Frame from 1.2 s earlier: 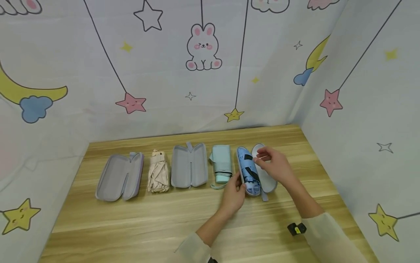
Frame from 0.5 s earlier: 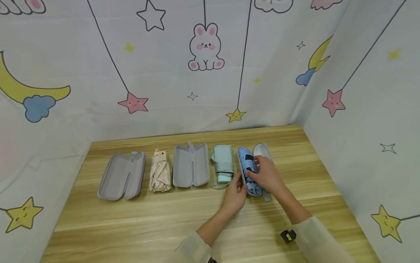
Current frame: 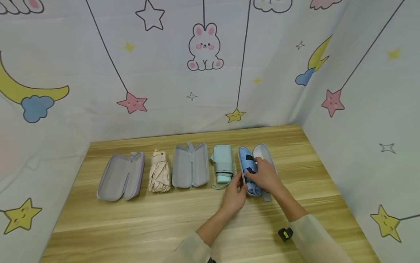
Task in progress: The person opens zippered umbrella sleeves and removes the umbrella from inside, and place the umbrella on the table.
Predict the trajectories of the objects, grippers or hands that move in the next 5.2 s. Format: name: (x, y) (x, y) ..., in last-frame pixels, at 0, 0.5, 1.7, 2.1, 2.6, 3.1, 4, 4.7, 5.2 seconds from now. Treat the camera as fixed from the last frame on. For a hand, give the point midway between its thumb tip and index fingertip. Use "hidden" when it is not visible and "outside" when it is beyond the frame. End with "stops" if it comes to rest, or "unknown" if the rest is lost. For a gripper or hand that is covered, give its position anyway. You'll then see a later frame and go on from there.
blue folded umbrella with black strap: (249, 170) (249, 170) (250, 165) (256, 160) (262, 156) (269, 153) (279, 152) (283, 154) (285, 158)
right hand: (246, 165) (246, 166) (248, 157) (253, 154) (259, 150) (267, 147) (277, 147) (282, 150) (282, 154)

